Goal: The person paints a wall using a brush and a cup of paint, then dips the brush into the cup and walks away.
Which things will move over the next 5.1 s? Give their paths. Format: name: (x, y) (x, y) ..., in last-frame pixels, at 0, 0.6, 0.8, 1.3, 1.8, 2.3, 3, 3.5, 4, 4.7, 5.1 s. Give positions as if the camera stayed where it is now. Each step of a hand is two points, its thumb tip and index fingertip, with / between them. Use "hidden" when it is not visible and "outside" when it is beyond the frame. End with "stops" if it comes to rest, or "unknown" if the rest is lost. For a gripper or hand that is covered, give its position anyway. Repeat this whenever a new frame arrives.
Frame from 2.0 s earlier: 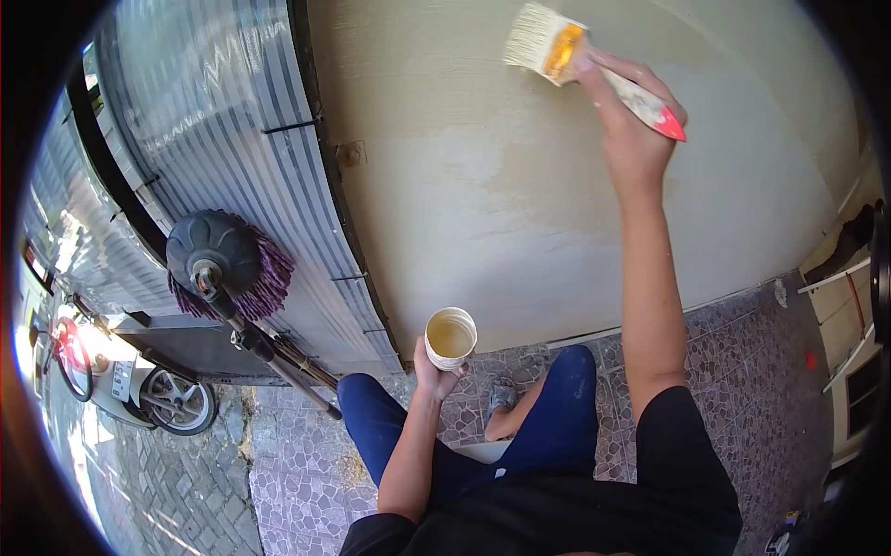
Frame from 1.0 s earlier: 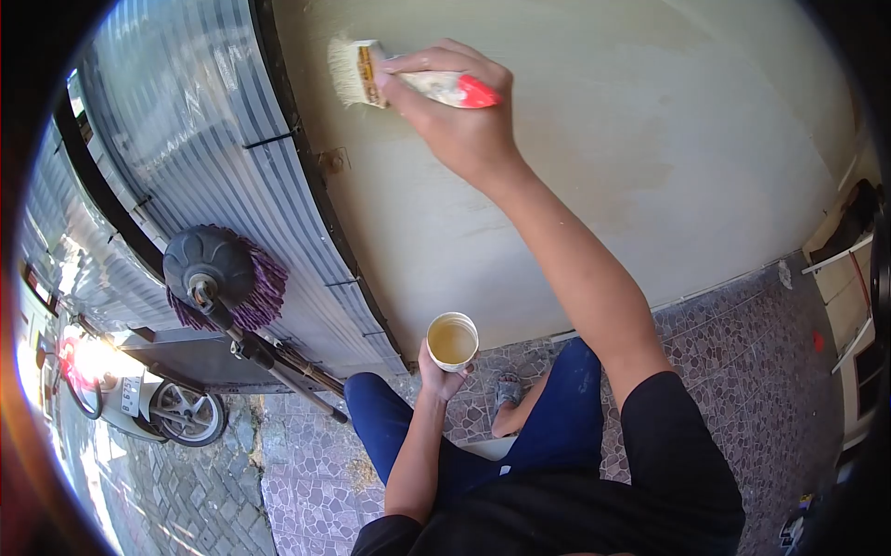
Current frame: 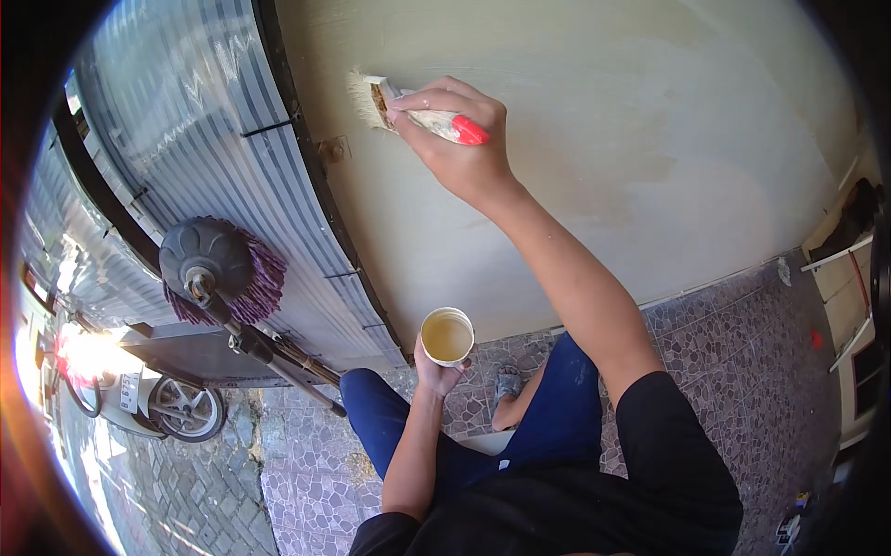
wide paintbrush with red-tipped handle: (411, 111) (650, 126) (471, 60) (685, 87) (626, 40) (733, 107) (723, 132) (540, 116) (735, 117) (708, 73) (728, 87)
white plastic paint cup: (447, 338) (443, 341) (442, 338) (441, 342) (453, 336) (454, 337) (473, 334) (493, 330) (483, 334) (487, 337) (514, 328)
left hand: (427, 327)/(455, 322) (423, 330)/(450, 324) (422, 329)/(450, 323) (423, 331)/(454, 325) (437, 325)/(466, 320) (435, 326)/(464, 320) (459, 321)/(487, 318) (479, 319)/(510, 315) (470, 323)/(499, 320) (478, 325)/(506, 322) (501, 319)/(534, 319)
right hand: (411, 113)/(413, 103) (644, 119)/(649, 116) (465, 57)/(473, 46) (681, 80)/(685, 76) (617, 56)/(615, 45) (723, 102)/(721, 96) (716, 126)/(712, 122) (543, 117)/(541, 111) (731, 108)/(733, 107) (707, 66)/(707, 62) (722, 85)/(720, 83)

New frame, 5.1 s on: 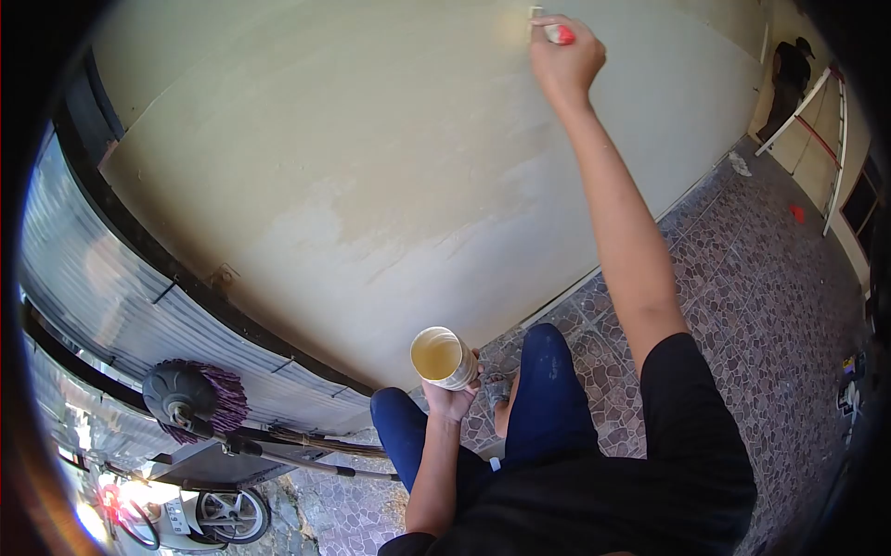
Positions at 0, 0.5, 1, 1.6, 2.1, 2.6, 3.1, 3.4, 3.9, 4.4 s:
wide paintbrush with red-tipped handle: (547, 25) (238, 155) (467, 98) (293, 226) (566, 93) (574, 96) (409, 204) (526, 124) (482, 145) (429, 159)
white plastic paint cup: (443, 357) (419, 360) (381, 394) (368, 411) (380, 403) (420, 395) (412, 403) (403, 413) stops
left hand: (428, 354)/(458, 342) (404, 360)/(433, 346) (367, 393)/(389, 378) (356, 410)/(374, 395) (366, 401)/(390, 387) (409, 390)/(437, 376) (401, 398)/(428, 383) (390, 408)/(417, 393) (400, 405)/(430, 390) (395, 411)/(424, 396)
right hand: (539, 27)/(536, 26) (244, 165)/(239, 164) (461, 100)/(455, 94) (297, 232)/(290, 231) (557, 91)/(556, 87) (559, 93)/(557, 93) (413, 207)/(408, 203) (515, 135)/(511, 129) (477, 150)/(477, 145) (430, 174)/(423, 170)

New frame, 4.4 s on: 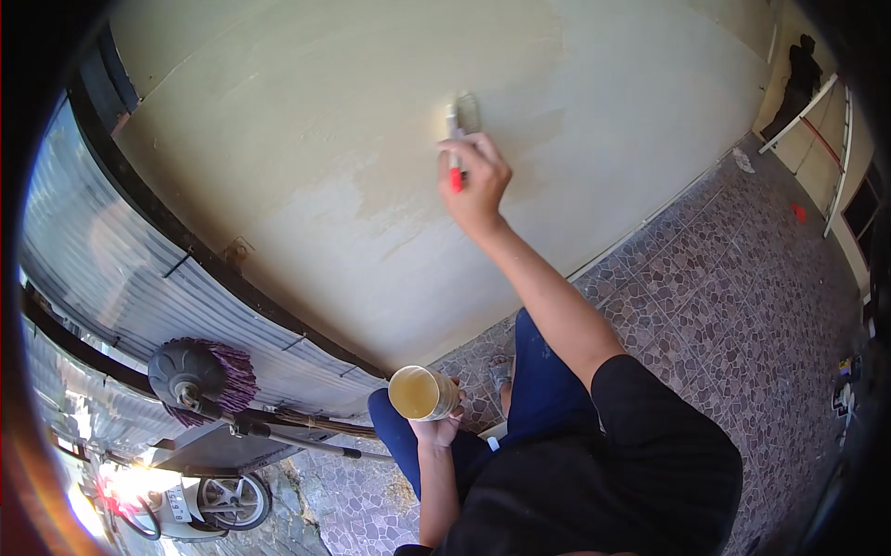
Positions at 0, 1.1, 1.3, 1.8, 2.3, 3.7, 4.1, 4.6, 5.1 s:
wide paintbrush with red-tipped handle: (455, 136) (349, 207) (480, 133) (305, 242) (539, 126) (471, 236) (497, 274) (497, 273) (510, 285)
white plastic paint cup: (422, 393) (434, 389) (428, 396) (422, 399) (423, 405) (378, 422) (386, 421) (390, 417) (399, 421)
left hand: (407, 388)/(437, 373) (420, 382)/(449, 367) (413, 391)/(440, 373) (405, 394)/(436, 378) (405, 400)/(434, 385) (368, 418)/(391, 394) (375, 416)/(398, 393) (380, 412)/(404, 390) (385, 416)/(413, 392)
right hand: (455, 151)/(450, 146) (355, 214)/(351, 215) (479, 134)/(479, 133) (309, 250)/(301, 250) (534, 119)/(531, 120) (468, 232)/(467, 231) (491, 276)/(491, 273) (493, 275)/(494, 271) (506, 287)/(506, 283)

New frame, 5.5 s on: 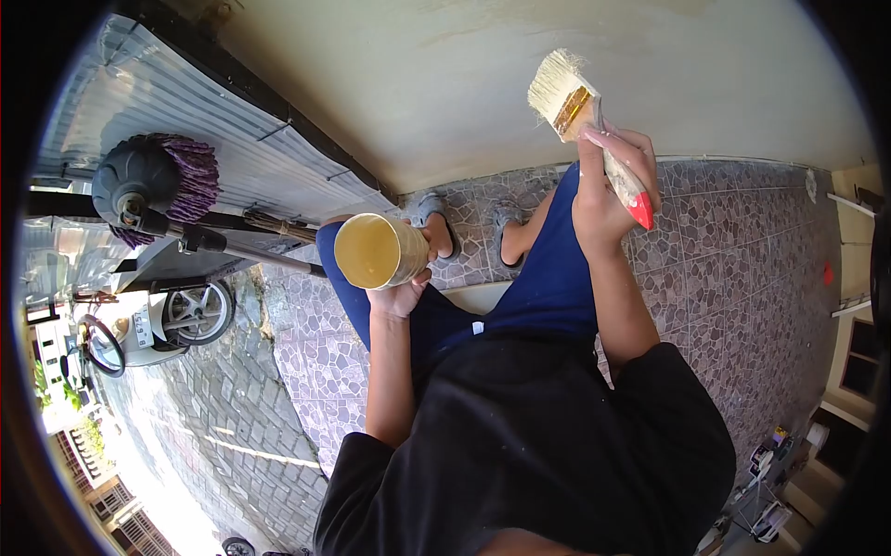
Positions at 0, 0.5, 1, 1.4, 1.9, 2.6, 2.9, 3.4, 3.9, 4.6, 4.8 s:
wide paintbrush with red-tipped handle: (590, 132) (635, 157) (635, 154) (587, 148) (551, 170) (504, 189) (490, 184) (397, 59) (458, 47) (544, 58) (480, 58)
white plastic paint cup: (379, 252) (396, 255) (394, 244) (393, 225) (423, 203) (448, 201) (438, 194) (419, 188) (414, 191) (415, 191) (407, 192)
left hand: (365, 242)/(407, 220) (384, 245)/(426, 225) (381, 235)/(420, 214) (376, 216)/(410, 204) (398, 193)/(435, 187) (414, 189)/(445, 186) (404, 187)/(433, 181) (385, 183)/(415, 174) stops
right hand: (582, 135)/(590, 131) (627, 157)/(638, 154) (633, 157)/(642, 153) (606, 151)/(607, 141) (570, 174)/(568, 162) (511, 198)/(519, 190) (493, 193)/(501, 183) (398, 69)/(387, 59) (459, 53)/(447, 40) (532, 62)/(527, 50) (472, 69)/(465, 57)

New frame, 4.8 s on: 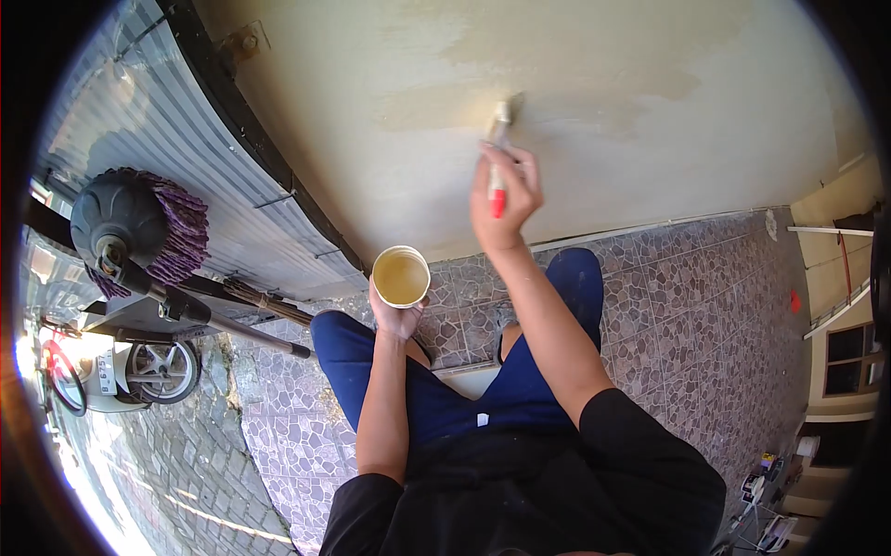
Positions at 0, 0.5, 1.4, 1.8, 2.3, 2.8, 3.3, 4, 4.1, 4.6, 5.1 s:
wide paintbrush with red-tipped handle: (500, 150) (559, 150) (609, 155) (460, 170) (574, 212) (537, 260) (476, 292) (466, 294) (461, 290) (448, 287) (445, 288)
white plastic paint cup: (401, 278) (396, 277) (418, 281) (410, 278) (421, 276) (428, 272) (423, 274) (427, 279) stops
left hand: (377, 270)/(407, 259) (374, 270)/(406, 258) (397, 268)/(430, 260) (396, 270)/(428, 260) (401, 263)/(430, 254) (395, 258)/(421, 254) (390, 257)/(416, 252) (389, 256)/(415, 253) (390, 256)/(416, 254) stops
right hand: (489, 160)/(486, 147) (555, 151)/(557, 142) (599, 156)/(602, 148) (455, 177)/(455, 168) (571, 209)/(574, 205) (552, 262)/(552, 250) (477, 304)/(485, 290) (462, 303)/(468, 286) (458, 298)/(465, 282) (441, 293)/(455, 280) (441, 293)/(454, 280)

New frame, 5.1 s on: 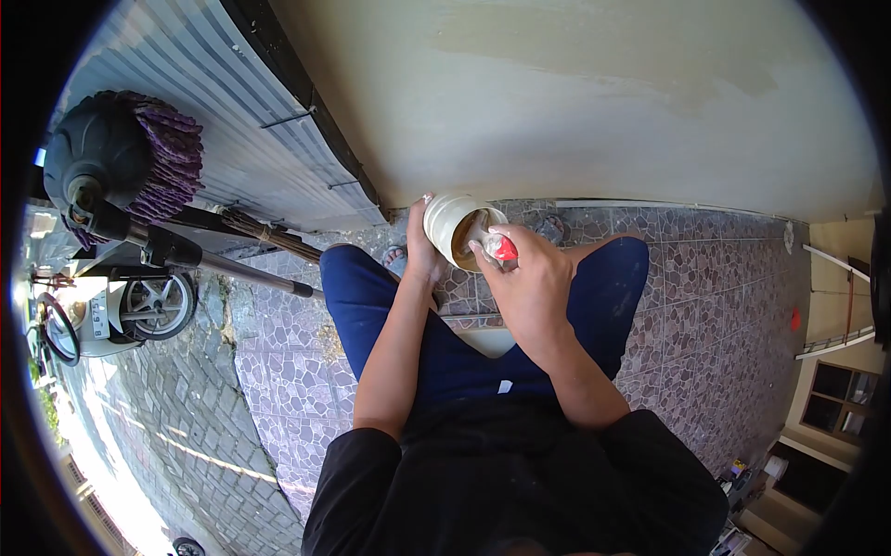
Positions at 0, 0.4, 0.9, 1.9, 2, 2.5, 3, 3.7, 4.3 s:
wide paintbrush with red-tipped handle: (487, 242) (481, 241) (482, 248) (499, 240) (505, 236) (510, 234) (501, 245) (510, 240) (508, 238)
white plastic paint cup: (461, 231) (459, 231) (460, 229) (470, 220) (473, 218) (476, 215) (456, 237) (457, 237) (463, 231)
right hand: (481, 247)/(500, 234) (472, 250)/(490, 234) (478, 261)/(498, 244) (507, 258)/(503, 243) (509, 255)/(508, 238) (512, 249)/(514, 234) (513, 251)/(521, 233) (519, 242)/(526, 225) (519, 238)/(525, 224)

